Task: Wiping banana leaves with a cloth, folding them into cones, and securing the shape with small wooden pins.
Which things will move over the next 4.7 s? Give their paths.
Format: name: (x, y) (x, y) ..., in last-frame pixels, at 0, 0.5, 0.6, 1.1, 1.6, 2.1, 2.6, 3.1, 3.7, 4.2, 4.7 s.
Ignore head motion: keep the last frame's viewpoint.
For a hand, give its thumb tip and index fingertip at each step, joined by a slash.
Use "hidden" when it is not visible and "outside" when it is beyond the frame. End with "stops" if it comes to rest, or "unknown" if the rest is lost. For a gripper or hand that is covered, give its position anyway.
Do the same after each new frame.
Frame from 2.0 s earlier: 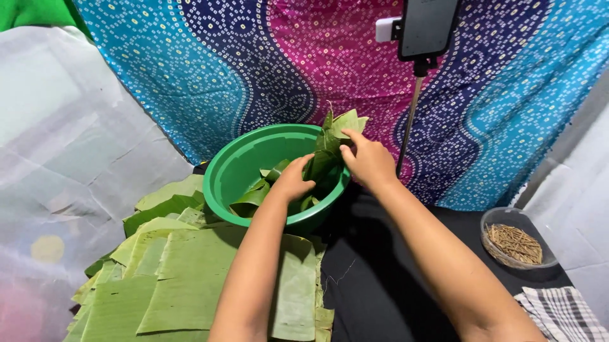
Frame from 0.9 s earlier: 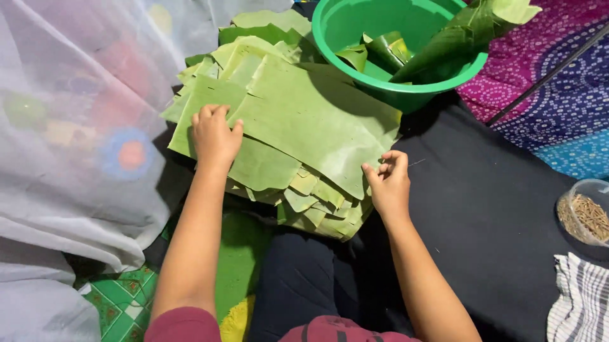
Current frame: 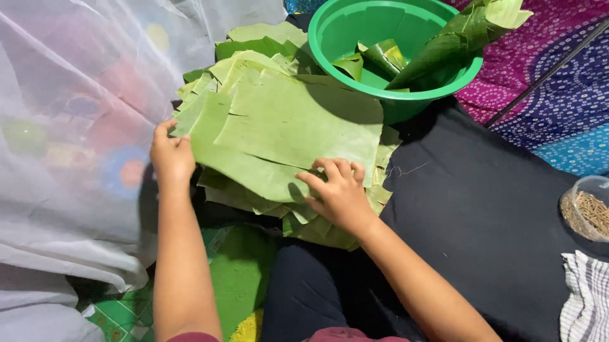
rectangular banana leaf piece: hidden hidden hidden hidden hidden (346, 170) (346, 170) (325, 158) (405, 193) (507, 235) (554, 257)
bunch of large banana leaf sheets: (290, 128) (285, 100) (284, 98) (282, 84) (285, 85) (292, 92) (295, 94) (298, 87) (321, 127) stops
olive-green torn banana leaf: hidden (275, 153) (275, 153) (275, 153) (290, 151) (276, 162) (286, 135) (296, 106) (342, 189) stops
left hand: (187, 138)/(176, 123) (206, 107)/(195, 102) (210, 102)/(196, 100) (249, 139)/(218, 123) (240, 140)/(233, 136) (207, 148)/(208, 112) (225, 115)/(223, 101) (232, 105)/(224, 99) (305, 164)/(300, 135) (420, 254)/(448, 240) (446, 271)/(460, 247)
right hand: (311, 199)/(301, 176) (327, 141)/(329, 130) (310, 171)/(318, 126) (328, 141)/(341, 98) (350, 142)/(340, 94) (351, 149)/(348, 98) (355, 179)/(366, 119) (374, 194)/(366, 189) (461, 244)/(455, 236) (541, 301)/(535, 291) (579, 321)/(579, 312)

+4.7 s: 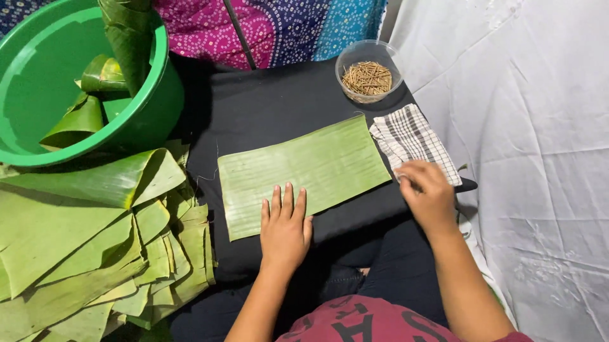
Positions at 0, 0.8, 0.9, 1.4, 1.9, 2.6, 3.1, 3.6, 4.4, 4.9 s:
white checkered cloth: (413, 144) (367, 147) (338, 169) (301, 209) (302, 196) (319, 174) (332, 159) (334, 168) (386, 162) (296, 198)
left hand: (310, 217)/(304, 190) (330, 226)/(310, 195) (294, 215)/(288, 191) (259, 213)/(257, 189) (262, 210)/(252, 189) (264, 213)/(254, 188) (264, 212)/(255, 187) (267, 210)/(256, 186) (263, 210)/(254, 184) (263, 215)/(253, 189)
right hand: (404, 175)/(397, 172) (401, 149)/(406, 146) (372, 158)/(374, 148) (285, 226)/(272, 200) (285, 203)/(275, 174) (299, 184)/(292, 158) (320, 161)/(312, 139) (323, 167)/(320, 141) (369, 161)/(371, 135) (281, 212)/(267, 191)

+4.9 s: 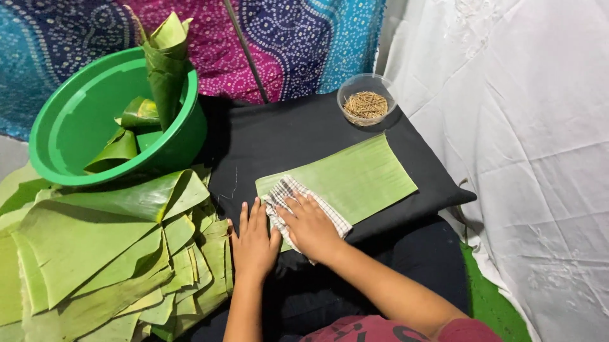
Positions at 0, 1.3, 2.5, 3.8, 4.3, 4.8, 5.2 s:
rectangular banana leaf piece: (339, 187) (339, 187) (339, 187) (319, 236) (322, 236) (317, 237) (316, 234)
white checkered cloth: (304, 214) (346, 182) (420, 173) stops
left hand: (274, 231)/(264, 207) (277, 228)/(272, 203) (270, 235)/(263, 209) (327, 186)/(326, 178) (320, 189)/(321, 193) (312, 193)/(311, 199) (313, 202)/(309, 210)
right hand: (291, 227)/(277, 208) (333, 190)/(327, 168) (438, 152)/(439, 148) (333, 181)/(333, 179) (322, 187)/(328, 192) (316, 189)/(323, 195) (317, 194)/(318, 194)

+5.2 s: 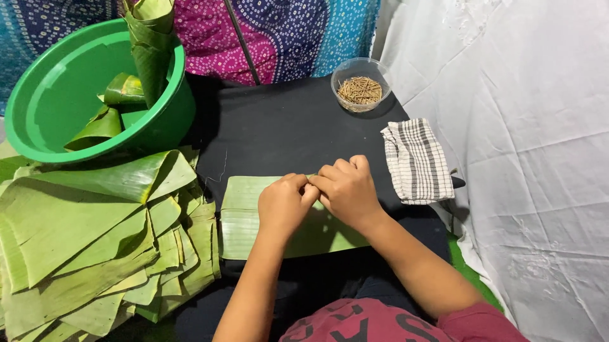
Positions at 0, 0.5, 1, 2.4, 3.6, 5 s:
rectangular banana leaf piece: (312, 220) (310, 219) (320, 181) (324, 186) stops
white checkered cloth: (418, 161) (418, 161) (418, 161) (358, 140) (383, 160) (296, 188)
left hand: (309, 189)/(305, 197) (305, 190)/(308, 202) (257, 177)/(261, 164) (304, 204)/(293, 178) (278, 208)/(271, 184) (273, 211)/(268, 190)
right hand: (314, 180)/(314, 181) (314, 182)/(311, 186) (374, 135)/(369, 138) (386, 145)/(396, 136) (361, 166)/(367, 140) (275, 209)/(274, 177)

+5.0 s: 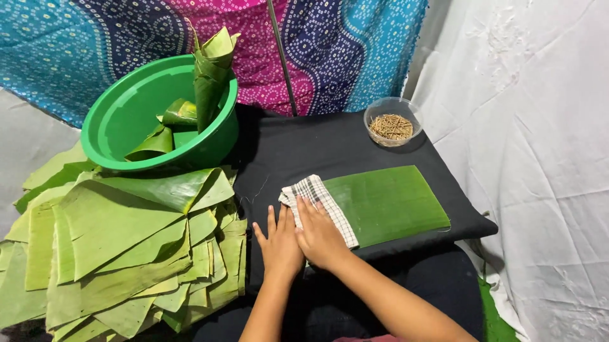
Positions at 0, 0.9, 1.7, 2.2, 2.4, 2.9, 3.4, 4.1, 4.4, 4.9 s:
white checkered cloth: (319, 211) (341, 221) (353, 216) (376, 222) (382, 225) (353, 220) (345, 203) (344, 198) (306, 201) (359, 200)
left hand: (295, 231)/(291, 211) (297, 229)/(283, 200) (296, 232)/(288, 200) (313, 230)/(320, 209) (328, 230)/(318, 208) (326, 230)/(318, 210) (325, 230)/(319, 209) (291, 224)/(287, 210) (286, 225)/(274, 193) (286, 219)/(286, 198)
right hand: (298, 230)/(299, 199) (328, 228)/(316, 213) (345, 225)/(329, 201) (365, 231)/(355, 204) (373, 233)/(363, 208) (342, 235)/(330, 208) (334, 216)/(324, 191) (330, 210)/(328, 184) (295, 215)/(286, 190) (347, 211)/(343, 184)

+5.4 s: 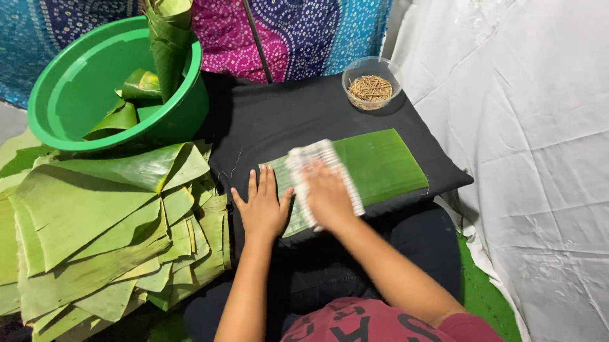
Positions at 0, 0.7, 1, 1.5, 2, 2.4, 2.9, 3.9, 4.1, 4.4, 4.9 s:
rectangular banana leaf piece: (357, 175) (357, 175) (357, 175) (357, 175) (337, 187) (320, 210) (319, 223) (338, 200) (332, 197) (326, 187) (309, 196)
white checkered cloth: (324, 182) (309, 188) (391, 161) (347, 201) (417, 163) (413, 152) (416, 156) stops
left hand: (291, 188)/(271, 169) (279, 194)/(267, 171) (281, 192)/(267, 172) (313, 217)/(299, 193) (318, 242)/(299, 203) (282, 268)/(281, 223) (267, 258)/(276, 239) (285, 243)/(255, 207) (273, 239)/(249, 195) (260, 219)/(243, 202) (306, 240)/(261, 208)
right hand: (311, 191)/(306, 169) (290, 208)/(289, 179) (364, 168)/(374, 143) (337, 217)/(322, 199) (416, 171)/(405, 154) (401, 162)/(388, 143) (393, 237)/(372, 215) (322, 300)/(339, 304) (312, 279)/(307, 229) (298, 246)/(284, 210) (284, 213)/(274, 224)

